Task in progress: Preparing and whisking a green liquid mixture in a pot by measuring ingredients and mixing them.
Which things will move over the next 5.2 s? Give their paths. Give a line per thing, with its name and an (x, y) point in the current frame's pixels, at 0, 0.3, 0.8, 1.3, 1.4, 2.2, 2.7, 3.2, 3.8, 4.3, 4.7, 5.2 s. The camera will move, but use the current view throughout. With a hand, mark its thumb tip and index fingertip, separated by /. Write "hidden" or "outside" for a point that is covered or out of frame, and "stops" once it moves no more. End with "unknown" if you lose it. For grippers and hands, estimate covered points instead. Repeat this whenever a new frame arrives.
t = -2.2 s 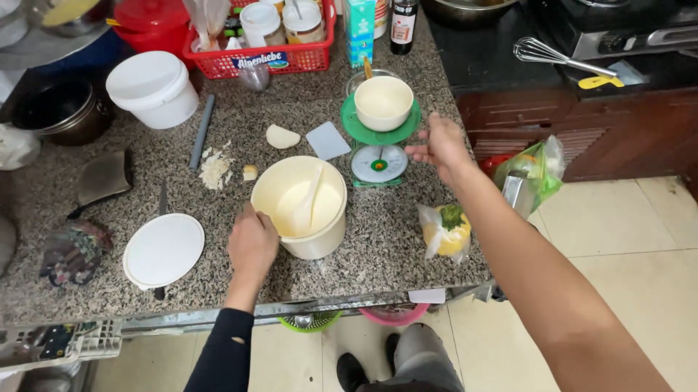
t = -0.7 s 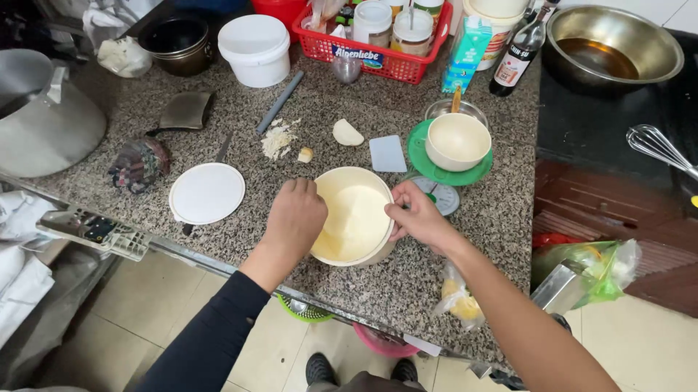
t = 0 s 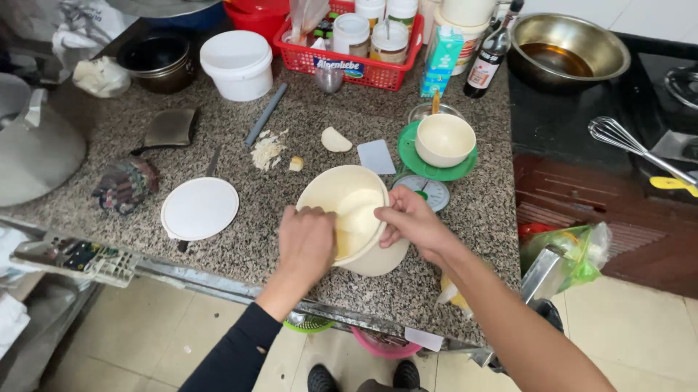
cream plastic powder tub: (351, 221) (403, 216) (547, 190) (547, 152) (542, 152) (546, 171) (546, 172) (554, 175) (551, 169) (534, 150) (540, 163) (539, 176)
white plastic scoop: (351, 218) (406, 216) (528, 179) (507, 122) (496, 113) (460, 131) (477, 101) (553, 150) (537, 160) (494, 119) (449, 111) (464, 130)
left hand: (326, 228)/(330, 229) (389, 216)/(389, 215) (486, 158)/(485, 159) (472, 114)/(462, 112) (456, 106)/(450, 108) (437, 122)/(434, 119) (449, 108)/(450, 101) (523, 166)/(524, 162) (502, 140)/(504, 142) (453, 104)/(453, 107) (415, 97)/(413, 98) (442, 119)/(439, 115)
right hand: (377, 210)/(384, 207) (435, 204)/(441, 201) (603, 188)/(606, 189) (589, 132)/(593, 139) (578, 132)/(585, 138) (587, 151)/(596, 158) (591, 153)/(600, 163) (606, 170)/(611, 183) (606, 147)/(608, 165) (587, 115)/(587, 137) (587, 130)/(587, 150) (588, 143)/(590, 163)

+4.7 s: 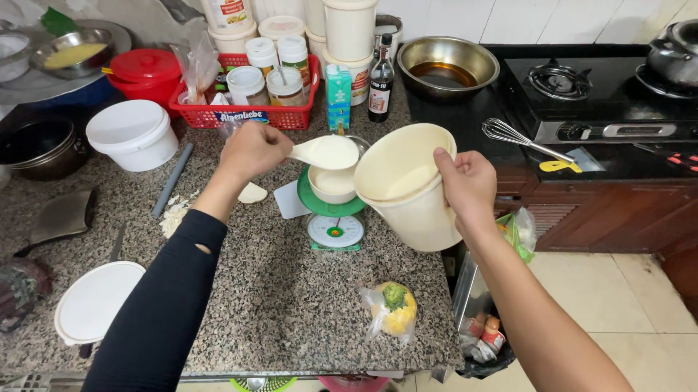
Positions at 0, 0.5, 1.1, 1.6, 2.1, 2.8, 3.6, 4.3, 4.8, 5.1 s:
cream plastic powder tub: (411, 186) (416, 197) (422, 191) (415, 201) (413, 183) (406, 177) (421, 193) (420, 197) stops
white plastic scoop: (326, 151) (337, 169) (360, 138) (410, 195) (395, 182) (340, 143) (323, 159) (327, 158) (326, 156) (325, 152)
left hand: (286, 146)/(288, 146) (310, 164)/(308, 161) (327, 154)/(330, 136) (386, 206)/(388, 208) (355, 169)/(358, 168) (296, 137)/(298, 136) (290, 152)/(293, 155) (298, 155)/(299, 156) stops
right hand: (439, 150)/(446, 166) (446, 159)/(454, 177) (455, 161)/(462, 174) (450, 182)/(459, 194) (445, 154)/(453, 172) (439, 142)/(446, 158) (456, 157)/(463, 172) (456, 160)/(462, 175) stops

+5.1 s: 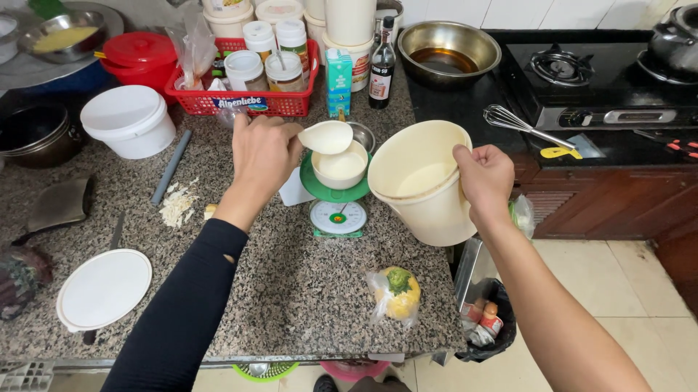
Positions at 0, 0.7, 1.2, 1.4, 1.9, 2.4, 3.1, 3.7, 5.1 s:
cream plastic powder tub: (424, 182) (430, 189) (447, 205) (432, 230) (215, 294) (172, 268) (150, 244) (150, 244) (218, 159)
white plastic scoop: (326, 137) (323, 130) (441, 182) (435, 217) (267, 261) (202, 265) (179, 244) hidden hidden
round white tub lid: (105, 290) (105, 290) (105, 290) (105, 290) (105, 290) (105, 290) (107, 254) (183, 232) (207, 135)
left hand: (299, 138)/(299, 136) (289, 133)/(292, 131) (416, 196)/(421, 190) (398, 226)/(411, 223) (175, 313)/(209, 289) (115, 279)/(136, 260) (67, 261)/(63, 257) (147, 252)/(151, 246) (162, 130)/(162, 140)
right hand: (458, 147)/(464, 161) (461, 159)/(466, 172) (486, 178)/(491, 193) (467, 195)/(476, 211) (267, 237)/(280, 255) (209, 232)/(215, 243) (221, 213)/(223, 231) (214, 184)/(234, 197) (272, 69)/(290, 86)

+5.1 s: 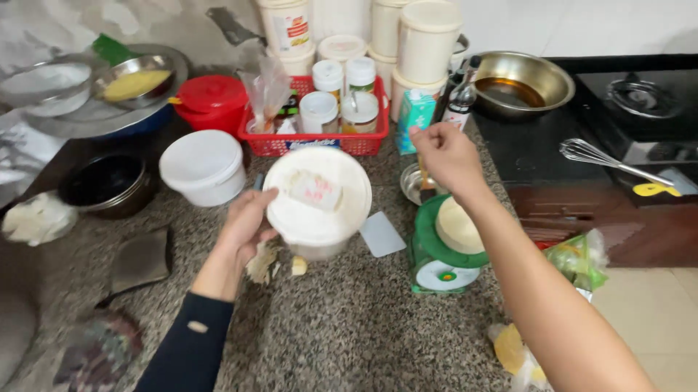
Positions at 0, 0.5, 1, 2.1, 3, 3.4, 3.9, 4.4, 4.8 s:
cream plastic powder tub: (318, 216) (347, 172) (347, 178) stops
round white tub lid: (317, 195) (348, 151) stops
small cream bowl: (460, 225) (460, 225) (454, 214) outside outside outside outside outside (45, 253)
left hand: (275, 193)/(274, 202) (332, 169)/(332, 174) (340, 206)/(348, 204) outside outside outside outside outside outside/(44, 241)
right hand: (412, 131)/(423, 146) (499, 212)/(499, 216) (478, 221)/(474, 213) outside outside outside outside (6, 280)/(16, 282) (77, 280)/(101, 265)

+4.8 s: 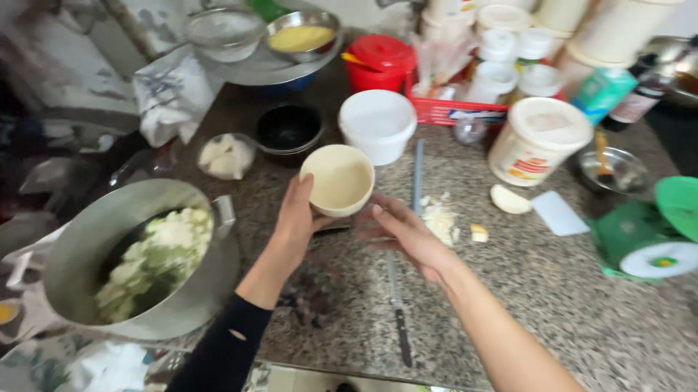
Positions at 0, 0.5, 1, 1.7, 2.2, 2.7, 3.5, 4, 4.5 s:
small cream bowl: (337, 181) (516, 244) (361, 215) (169, 194) (258, 185) (97, 206) (88, 211) (312, 180) (639, 222)
left hand: (307, 177)/(317, 170) (506, 260)/(485, 231) (343, 247)/(359, 180) (115, 262)/(106, 233) (211, 198)/(189, 144) outside (25, 210)/(53, 192) (264, 196)/(275, 172) (615, 238)/(606, 210)
right hand: (376, 209)/(369, 200) (543, 260)/(535, 244) (374, 209)/(373, 169) (176, 180)/(178, 149) (280, 182)/(272, 142) (124, 226)/(84, 178) (114, 209)/(67, 188) (335, 175)/(339, 154) outside

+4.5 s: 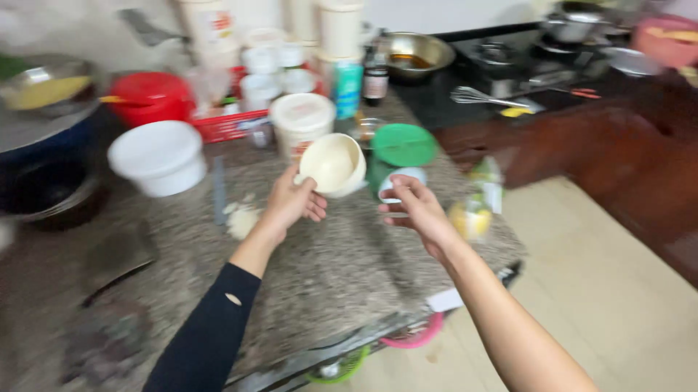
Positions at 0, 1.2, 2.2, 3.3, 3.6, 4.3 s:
small cream bowl: (332, 166) (416, 162) (424, 154) (424, 154) (424, 154) hidden
metal whisk: (485, 99) (485, 99) (482, 102) (385, 81) (202, 226) outside
left hand: (312, 182)/(311, 165) (417, 171)/(419, 176) (486, 123)/(481, 132) (425, 229)/(417, 248) outside outside
right hand: (397, 181)/(391, 181) (578, 135)/(567, 140) (503, 113)/(502, 103) (425, 104)/(410, 122) (268, 233)/(261, 259) outside

